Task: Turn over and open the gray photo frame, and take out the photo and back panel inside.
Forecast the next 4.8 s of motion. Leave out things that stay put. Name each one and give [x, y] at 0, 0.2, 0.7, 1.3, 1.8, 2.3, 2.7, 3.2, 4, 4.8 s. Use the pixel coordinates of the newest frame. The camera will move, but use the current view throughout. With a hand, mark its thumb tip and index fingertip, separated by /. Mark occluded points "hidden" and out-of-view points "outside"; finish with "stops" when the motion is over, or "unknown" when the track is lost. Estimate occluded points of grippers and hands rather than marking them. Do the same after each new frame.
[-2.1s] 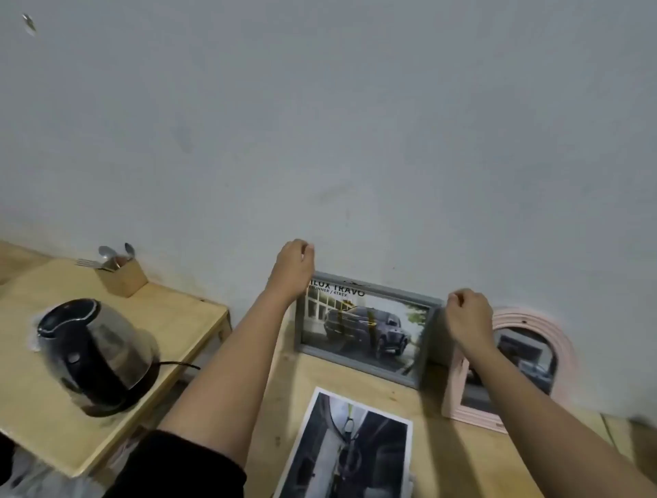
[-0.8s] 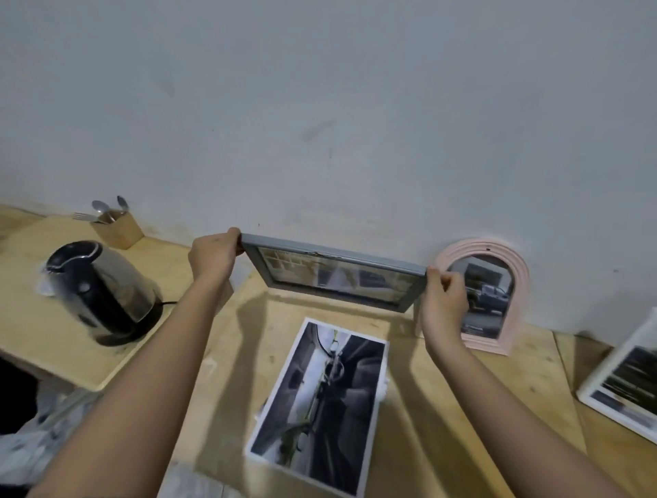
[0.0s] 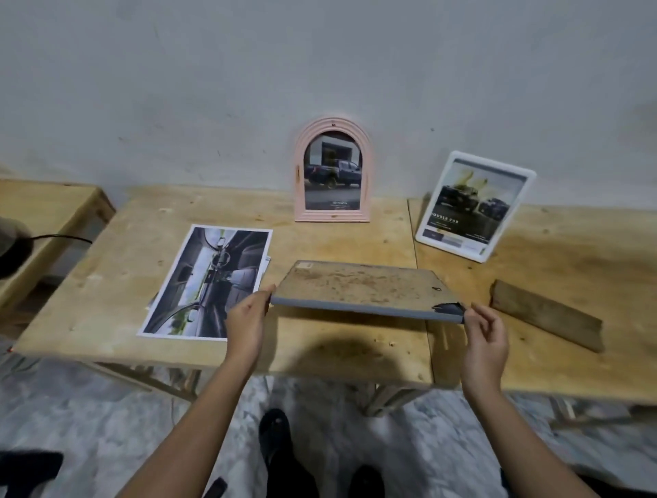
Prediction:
gray photo frame: [366, 294] [372, 302] [369, 306] [371, 310] [375, 311] [369, 307] [371, 307] [369, 307] [373, 306] [358, 291]
stained brown back panel: [364, 285] [371, 297] [370, 303] [376, 300] [386, 284] [582, 334] [597, 304] [579, 304] [579, 304] hidden
Hilux truck and side mirror photo: hidden hidden hidden hidden [441, 309] [441, 309] [441, 309] [402, 293] [427, 295] [87, 243]
left hand: [272, 284]/[278, 296] [286, 315]/[287, 309] [333, 346]/[291, 328] [331, 350]/[297, 322] [329, 351]/[299, 322] [324, 350]/[299, 319] [325, 350]/[300, 319] [326, 347]/[298, 318] [328, 346]/[293, 317] [73, 266]/[78, 261]
right hand: [469, 309]/[469, 302] [466, 330]/[471, 317] [425, 345]/[429, 346] [414, 325]/[428, 332] [433, 286]/[434, 280] [588, 398]/[599, 395] [569, 322]/[580, 324] [423, 329]/[442, 320] [445, 248]/[453, 241] [190, 152]/[182, 145]

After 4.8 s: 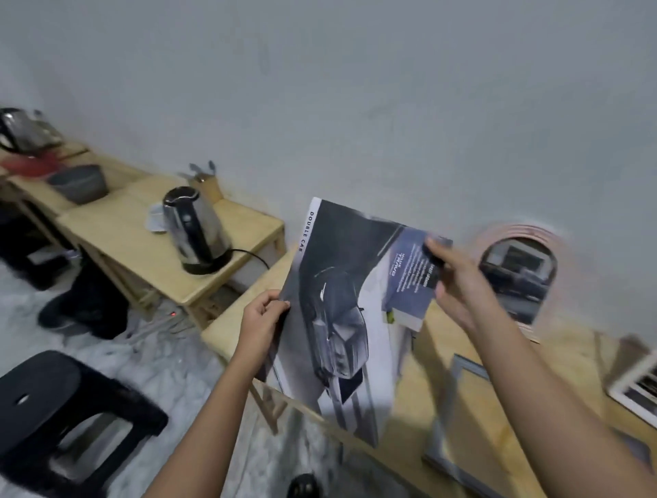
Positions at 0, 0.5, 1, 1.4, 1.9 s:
Hilux truck and side mirror photo: [347, 318] [271, 285] [278, 292] stops
white-bordered car interior photo: [355, 342] [355, 342] [355, 342] [352, 341] [364, 330]
left hand: [288, 305]/[295, 304] [243, 287]/[244, 289] [270, 303]/[265, 284] [294, 317]/[280, 293] [295, 329]/[286, 307]
right hand: [418, 246]/[414, 239] [313, 299]/[322, 295] [353, 290]/[364, 289] [371, 336]/[415, 336] [402, 320]/[404, 316]

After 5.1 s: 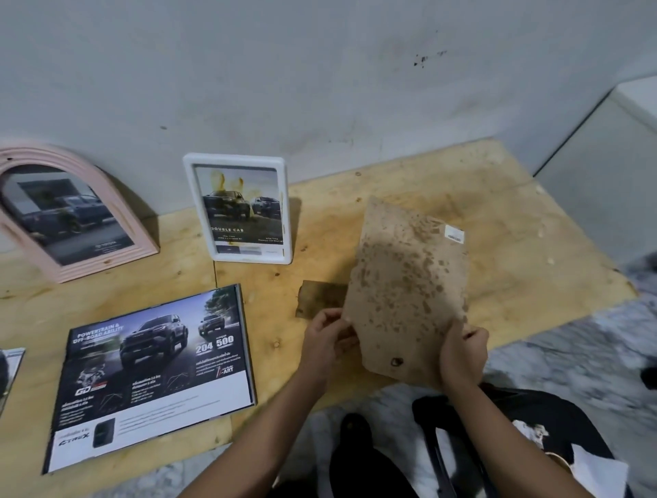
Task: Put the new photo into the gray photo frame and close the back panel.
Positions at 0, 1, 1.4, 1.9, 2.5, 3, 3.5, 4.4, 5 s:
stained brown back panel: [408, 293] [145, 383] [156, 373] [151, 373] [159, 372] [159, 372] [147, 374] [161, 373] [162, 374]
left hand: [350, 319]/[351, 315] [17, 436]/[34, 417] [68, 436]/[66, 425] [65, 436]/[57, 416] [132, 416]/[105, 352] [140, 417]/[111, 352] [136, 437]/[128, 365] [142, 398]/[101, 329] [113, 388]/[99, 332]
right hand: [461, 321]/[458, 336] [218, 347]/[240, 340] [209, 316]/[213, 315] [198, 328]/[221, 328] [181, 384]/[208, 309] [185, 380]/[208, 317] [145, 428]/[173, 350] [187, 381]/[186, 312] [160, 356]/[118, 324]

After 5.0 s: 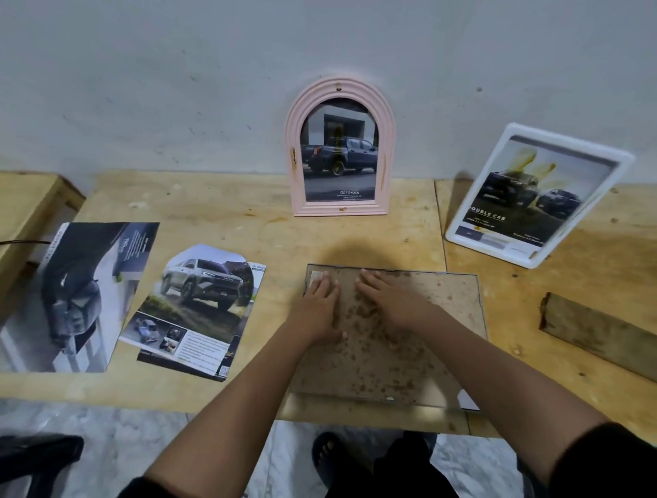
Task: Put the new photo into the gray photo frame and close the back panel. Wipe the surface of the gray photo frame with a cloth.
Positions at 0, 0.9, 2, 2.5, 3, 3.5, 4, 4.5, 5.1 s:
gray photo frame: [391, 336] [391, 336] [406, 296] [403, 320] [408, 328] [416, 339] [416, 339] [416, 339] [411, 334]
stained brown back panel: [390, 336] [392, 339] [407, 298] hidden hidden hidden hidden hidden hidden
white-bordered car interior photo: hidden hidden hidden [402, 315] [409, 327] [416, 344] [416, 344] [416, 344] [411, 334]
brown cloth: [604, 335] [604, 335] [604, 335] [604, 335] [609, 338] [587, 288] [453, 294] [401, 312] [390, 287]
left hand: [347, 332]/[336, 274] [360, 386]/[347, 318] [306, 297]/[294, 282] [286, 334]/[304, 334] [304, 358]/[312, 348] [312, 358]/[306, 336] [452, 296]/[456, 289] [403, 279]/[412, 282] [312, 371]/[310, 369]
right hand: [392, 318]/[356, 272] [432, 387]/[438, 321] [491, 327]/[517, 311] [523, 368]/[515, 348] [542, 340]/[567, 321] [644, 291]/[629, 306] [515, 233]/[527, 221] [410, 322]/[411, 296] [400, 249]/[378, 261]

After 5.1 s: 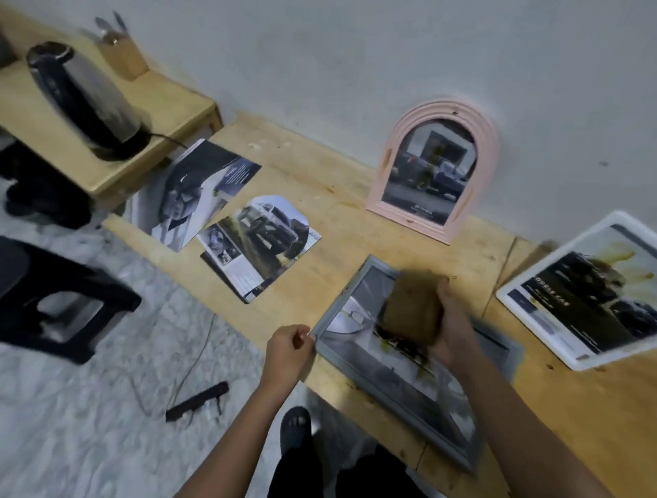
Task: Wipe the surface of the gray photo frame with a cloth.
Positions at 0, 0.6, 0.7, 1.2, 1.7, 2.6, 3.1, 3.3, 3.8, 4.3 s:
gray photo frame: [413, 359] [420, 357] [420, 357] [417, 363] [416, 358] [411, 345] [408, 346] [409, 348] [410, 349] [411, 354]
white-bordered car interior photo: [413, 359] [420, 357] [420, 356] [417, 362] [416, 357] [410, 346] [407, 347] [409, 348] [410, 349] [411, 354]
brown cloth: [413, 306] [333, 309] [341, 295] [368, 269] [422, 294] outside [398, 433] [359, 401] [313, 446] [489, 343]
left hand: [311, 335]/[311, 334] [312, 338]/[311, 341] [311, 338]/[311, 340] [335, 313]/[327, 314] [334, 305]/[328, 308] [335, 313]/[328, 309] [330, 323]/[319, 326] [331, 322]/[319, 326] [332, 323]/[320, 325] [331, 321]/[333, 300]
right hand: [435, 274]/[412, 276] [330, 332]/[320, 318] [346, 309]/[330, 300] [368, 267]/[360, 256] [425, 287]/[417, 279] [469, 464]/[471, 442] [399, 430]/[408, 421] [351, 405]/[367, 386] [342, 398]/[338, 380] [498, 330]/[499, 323]

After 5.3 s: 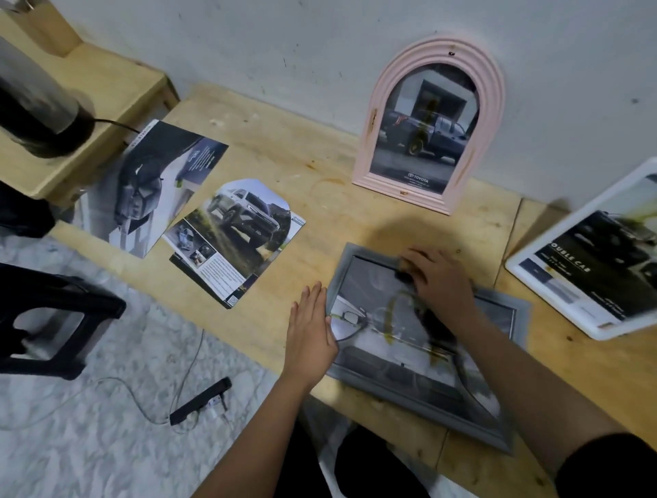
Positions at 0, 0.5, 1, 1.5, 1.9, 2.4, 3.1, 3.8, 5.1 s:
brown cloth: [419, 277] [486, 328] [368, 281] [363, 283] [399, 277] [482, 327] [384, 300] [443, 304] [502, 380]
right hand: [409, 268]/[406, 259] [494, 325]/[490, 301] [371, 264]/[355, 260] [348, 249]/[344, 257] [387, 243]/[381, 248] [482, 329]/[492, 303] [373, 313]/[376, 289] [447, 304]/[437, 285] [493, 358]/[502, 373]

